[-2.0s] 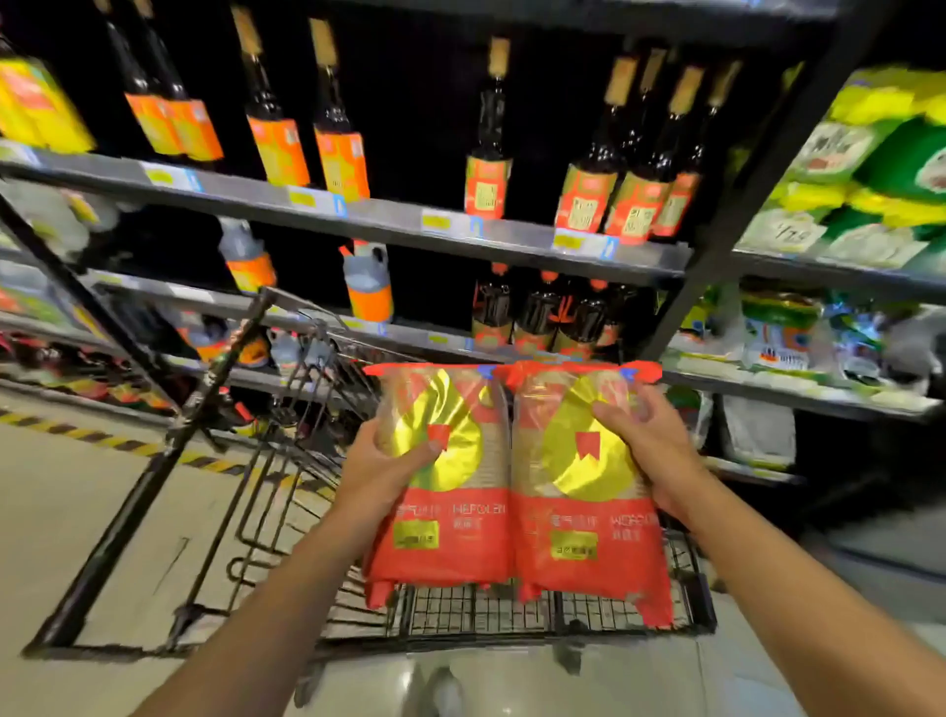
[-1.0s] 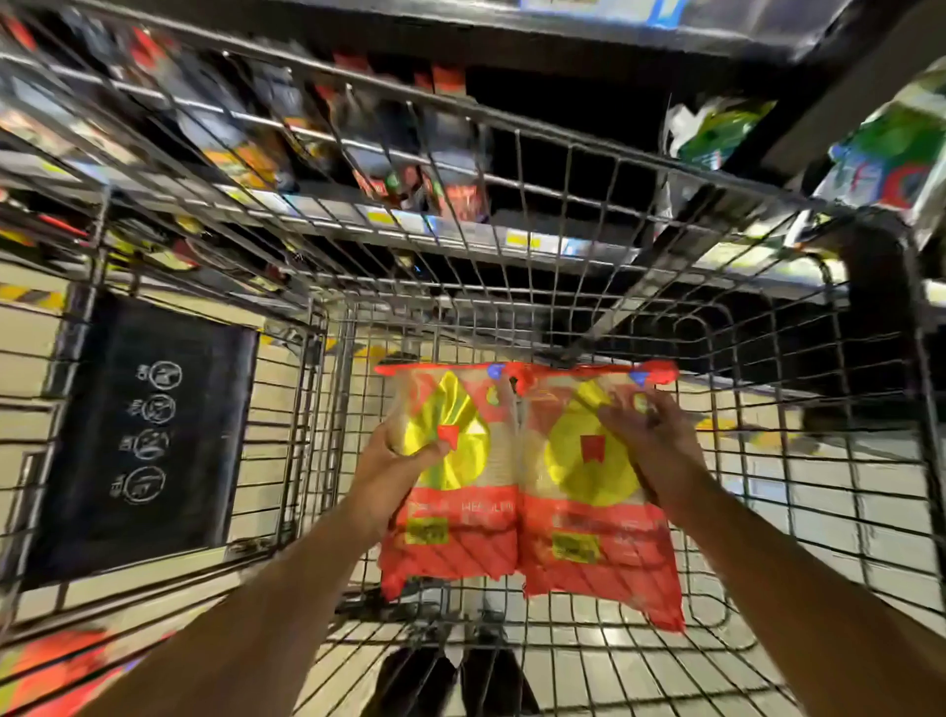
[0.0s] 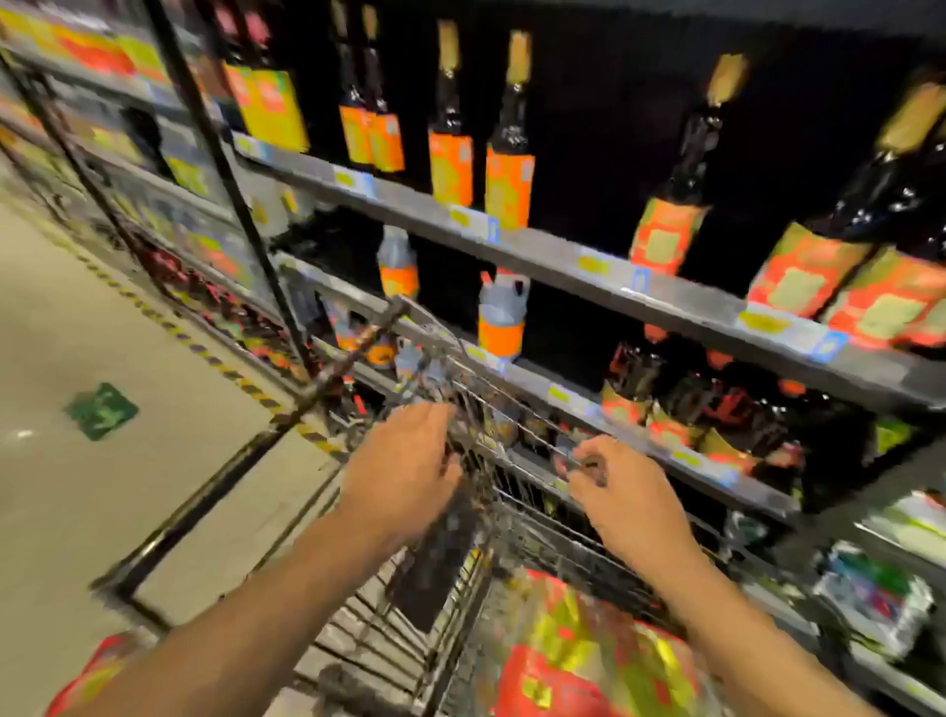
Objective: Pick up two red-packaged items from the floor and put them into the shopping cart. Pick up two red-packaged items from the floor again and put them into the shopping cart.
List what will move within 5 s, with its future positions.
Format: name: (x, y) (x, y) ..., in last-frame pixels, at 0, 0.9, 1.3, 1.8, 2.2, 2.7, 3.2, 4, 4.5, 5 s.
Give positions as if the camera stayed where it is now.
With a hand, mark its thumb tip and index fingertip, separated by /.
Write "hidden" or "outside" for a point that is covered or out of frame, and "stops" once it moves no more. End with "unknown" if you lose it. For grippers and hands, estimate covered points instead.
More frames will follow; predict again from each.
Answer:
right hand: (573, 473)/(571, 462) outside outside outside outside outside outside outside outside outside

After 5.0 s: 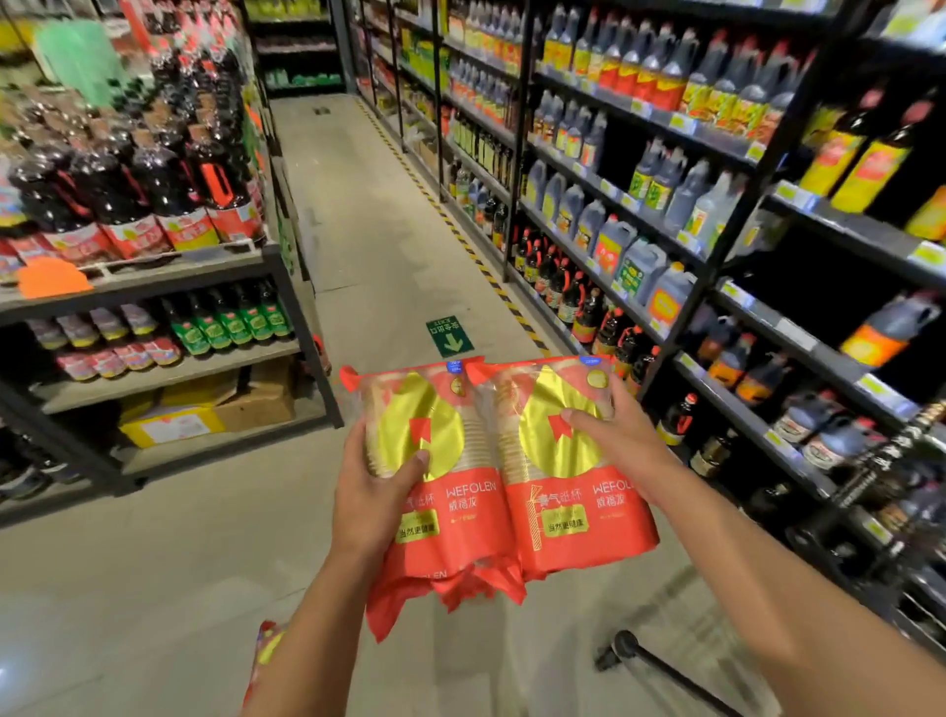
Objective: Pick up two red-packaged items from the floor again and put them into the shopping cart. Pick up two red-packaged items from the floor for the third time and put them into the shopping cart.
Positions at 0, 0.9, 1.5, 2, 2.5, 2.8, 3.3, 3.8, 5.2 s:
red and gold pack of paper cups: (433, 485) outside outside outside outside outside stops
red and gold pack of paper cups: (569, 463) outside outside outside outside outside stops
left hand: (428, 455)/(388, 414) outside outside outside outside outside outside (629, 499)/(575, 422) (334, 605)/(311, 601)
right hand: (562, 414)/(591, 363) outside outside outside outside outside outside (711, 461)/(706, 388) (413, 546)/(411, 525)

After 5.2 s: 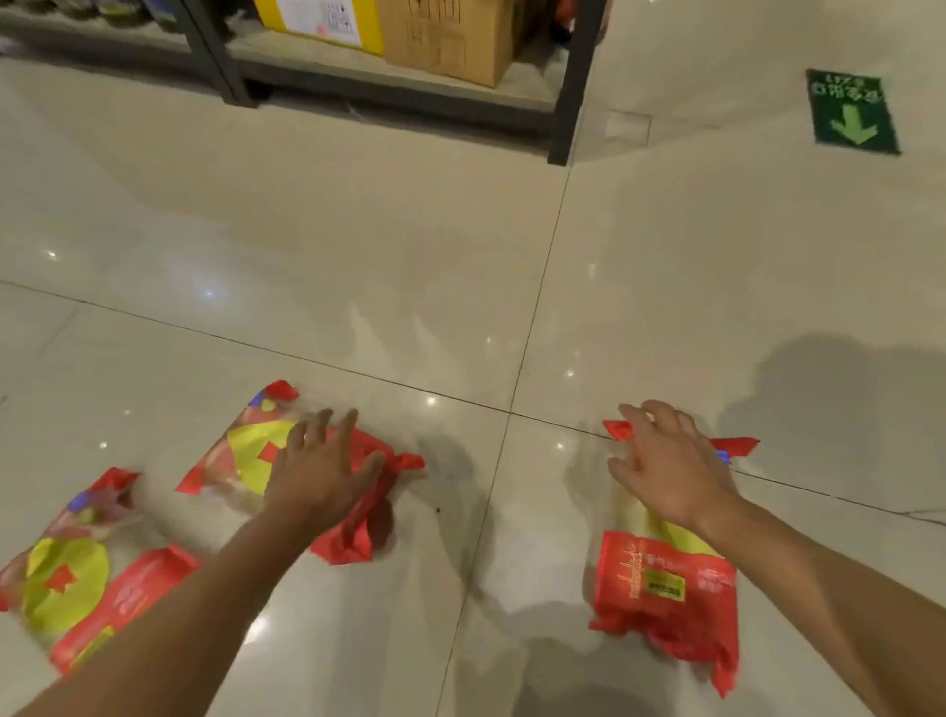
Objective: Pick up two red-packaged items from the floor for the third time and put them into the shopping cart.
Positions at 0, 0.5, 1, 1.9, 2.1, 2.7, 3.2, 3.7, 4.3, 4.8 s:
red and gold pack of paper cups: (300, 473) (353, 489) (432, 541) (463, 527) (472, 478) hidden hidden hidden hidden hidden
red and gold pack of paper cups: (670, 551) (646, 555) (569, 566) (622, 532) (766, 499) hidden hidden hidden hidden hidden
left hand: (381, 451)/(348, 411) (418, 491)/(397, 449) (485, 565)/(483, 510) (462, 503)/(423, 472) (473, 434)/(405, 379) unknown
right hand: (610, 458)/(624, 406) (600, 484)/(628, 440) (533, 488)/(556, 441) (607, 471)/(643, 417) (737, 391)/(786, 306) unknown

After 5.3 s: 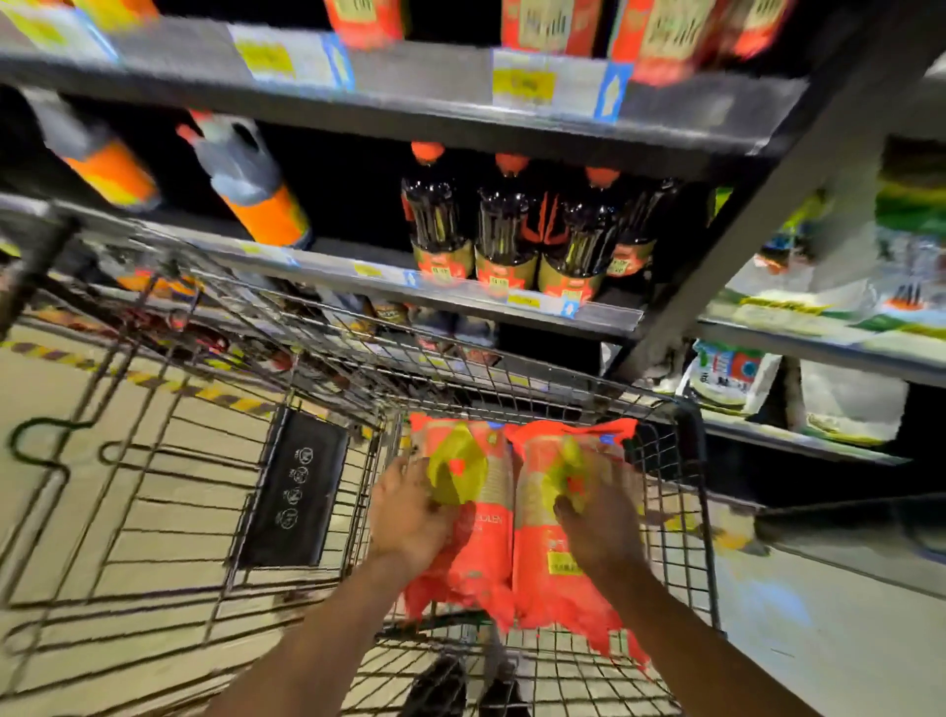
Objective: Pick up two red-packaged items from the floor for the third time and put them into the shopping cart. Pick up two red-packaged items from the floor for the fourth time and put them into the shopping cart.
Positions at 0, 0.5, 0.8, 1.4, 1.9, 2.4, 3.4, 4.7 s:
red and gold pack of paper cups: (461, 514) (427, 590) stops
red and gold pack of paper cups: (572, 525) (550, 594) stops
left hand: (460, 509)/(432, 471) outside unknown
right hand: (556, 498)/(569, 468) (66, 464)/(48, 397) unknown

